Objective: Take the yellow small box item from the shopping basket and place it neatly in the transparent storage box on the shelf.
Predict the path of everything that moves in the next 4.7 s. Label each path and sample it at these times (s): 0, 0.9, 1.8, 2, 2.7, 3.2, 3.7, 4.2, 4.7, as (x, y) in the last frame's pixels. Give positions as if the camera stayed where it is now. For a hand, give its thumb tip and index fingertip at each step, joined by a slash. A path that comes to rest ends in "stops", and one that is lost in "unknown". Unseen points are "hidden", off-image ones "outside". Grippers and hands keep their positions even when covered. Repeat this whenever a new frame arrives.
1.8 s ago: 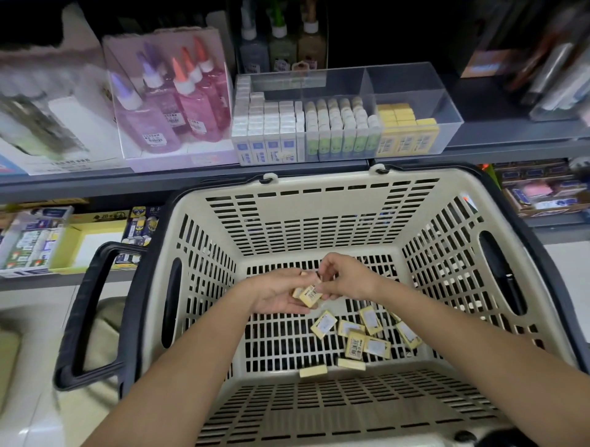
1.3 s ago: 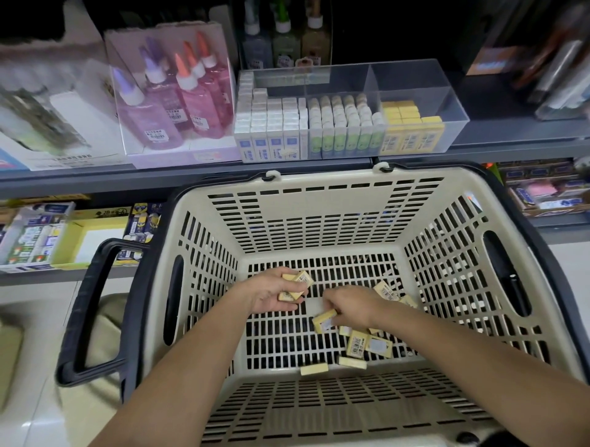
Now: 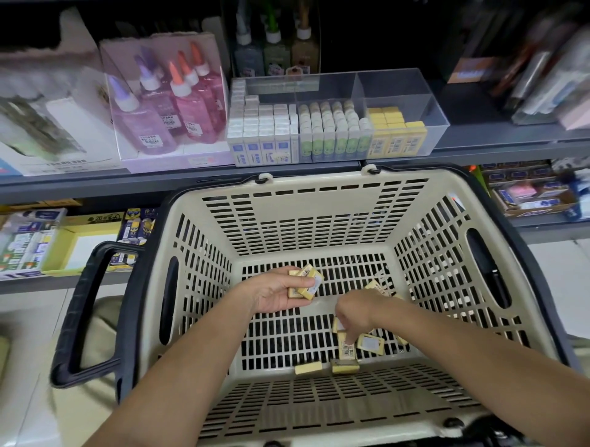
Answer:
bunch of small yellow boxes: (303, 283) (358, 135) (359, 141) (369, 140) (377, 125) (364, 124) (356, 145) (354, 145) (368, 137)
small yellow box: (347, 347) (433, 108) hidden hidden hidden hidden hidden hidden hidden
small yellow box: hidden hidden hidden hidden (403, 129) (434, 90) hidden hidden hidden
left hand: (317, 288)/(316, 277) (372, 142)/(358, 121) (376, 142)/(363, 128) (385, 146)/(372, 127) (391, 132)/(378, 115) (383, 130)/(371, 115) (363, 132)/(364, 131) (359, 138)/(361, 132) (388, 128)/(381, 124)
right hand: (345, 345)/(350, 329) (434, 114)/(432, 108) (389, 106)/(394, 117) (373, 129)/(388, 130) (409, 114)/(396, 106) (441, 87)/(439, 85) (420, 110)/(399, 112) (413, 109)/(399, 112) (391, 125)/(385, 124)

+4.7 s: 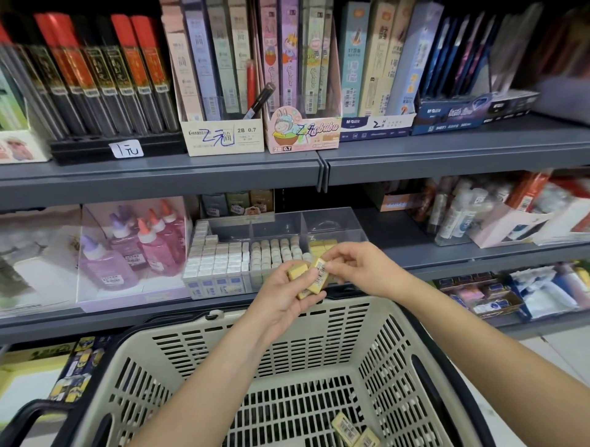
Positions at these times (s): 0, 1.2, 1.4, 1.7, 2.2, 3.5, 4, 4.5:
bunch of small yellow boxes: (304, 277) (290, 294) (285, 322) (270, 389) (257, 440) (275, 433) (273, 364) (267, 271)
small yellow box: (345, 429) (345, 429) (345, 429) (345, 429) (345, 429) (327, 418) (307, 357) (326, 219)
left hand: (318, 272)/(316, 264) (298, 292)/(304, 282) (294, 318)/(299, 309) (286, 394)/(284, 382) (274, 435)/(274, 422) (295, 424)/(290, 414) (291, 355)/(284, 345) (287, 261)/(277, 252)
right hand: (323, 266)/(318, 264) (348, 234)/(344, 233) (333, 269)/(328, 267) (306, 427)/(309, 419) outside (321, 434)/(323, 403) (310, 351)/(308, 345) (333, 219)/(330, 211)

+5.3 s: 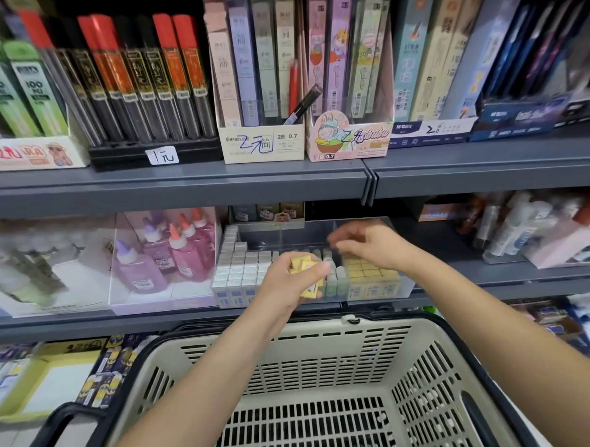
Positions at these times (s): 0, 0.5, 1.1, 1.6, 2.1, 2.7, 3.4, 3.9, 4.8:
bunch of small yellow boxes: (307, 276) (308, 277) (308, 267) (303, 262) (297, 256) (298, 257) (302, 254) (300, 255) hidden
small yellow box: hidden (327, 269) (341, 259) (338, 255) (359, 220) hidden hidden hidden hidden
small yellow box: hidden hidden hidden hidden hidden hidden (337, 246) (347, 234) hidden
left hand: (328, 262)/(317, 257) (318, 265)/(322, 261) (327, 259)/(324, 256) (326, 258)/(312, 251) (307, 256)/(301, 249) (308, 255)/(298, 246) (315, 257)/(314, 249) (301, 258)/(302, 245) (305, 267)/(294, 251)
right hand: (336, 246)/(325, 242) (333, 266)/(330, 259) (345, 253)/(333, 245) (350, 246)/(343, 237) (368, 210)/(363, 212) (344, 228)/(338, 237) (351, 239)/(346, 230) (356, 227)/(346, 231) (370, 213)/(366, 215)

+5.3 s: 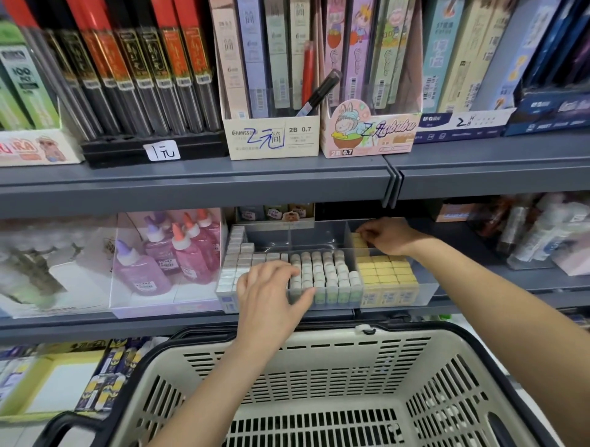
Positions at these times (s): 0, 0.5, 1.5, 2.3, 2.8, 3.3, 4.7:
left hand: (315, 286)/(300, 268) (343, 400)/(346, 385) outside outside outside outside outside
right hand: (362, 232)/(354, 234) (379, 354)/(371, 348) outside outside outside outside outside

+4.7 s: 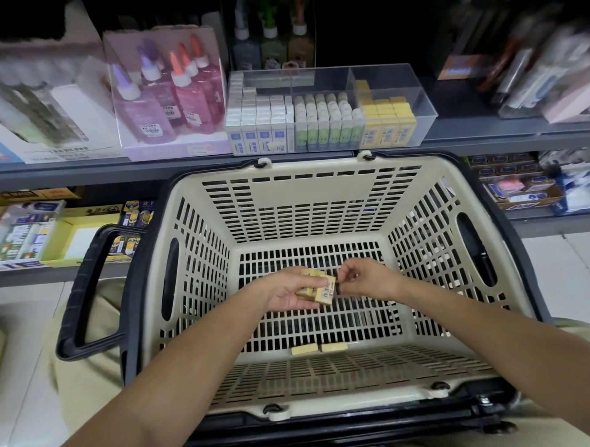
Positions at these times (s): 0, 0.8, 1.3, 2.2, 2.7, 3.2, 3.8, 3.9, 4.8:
small yellow box: (334, 347) (327, 304) (358, 199) hidden hidden hidden hidden hidden hidden
bunch of small yellow boxes: (312, 282) (307, 289) (331, 192) (317, 90) (324, 87) (321, 92) (328, 89) (336, 90) (325, 82)
left hand: (327, 286)/(325, 282) (320, 297)/(318, 281) (343, 206)/(343, 182) (335, 99)/(322, 75) (344, 92)/(330, 74) (334, 94)/(331, 86) (345, 94)/(336, 83) (353, 96)/(346, 85) (328, 86)/(329, 70)
right hand: (340, 296)/(339, 290) (330, 294)/(329, 294) (357, 195)/(353, 189) (369, 71)/(363, 70) (350, 56)/(342, 65) (401, 65)/(394, 63) (367, 60)/(359, 66) (352, 62)/(345, 62) (383, 82)/(372, 91)

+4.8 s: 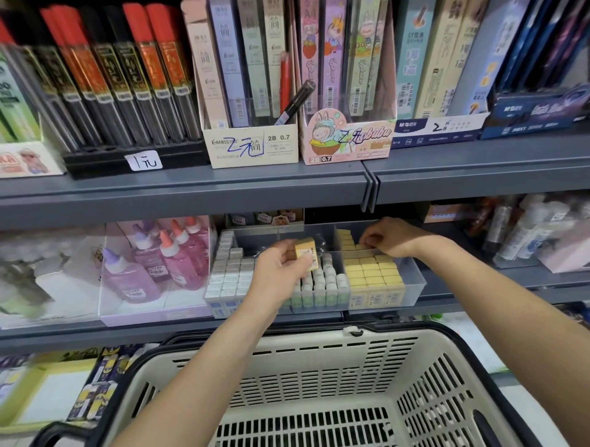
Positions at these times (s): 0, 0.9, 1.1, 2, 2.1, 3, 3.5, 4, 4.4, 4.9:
small yellow box: outside outside outside outside outside (318, 430) (349, 359) (373, 223) hidden hidden
left hand: (309, 257)/(309, 243) (314, 268)/(313, 257) (307, 274)/(309, 266) outside outside (328, 435)/(326, 419) (345, 365)/(344, 354) (315, 286)/(304, 267) stops
right hand: (368, 238)/(358, 244) (371, 228)/(363, 231) (369, 237)/(353, 238) outside outside (327, 420)/(320, 417) (357, 358)/(349, 347) (379, 218)/(374, 212) (357, 230)/(354, 236) (352, 228)/(365, 235)

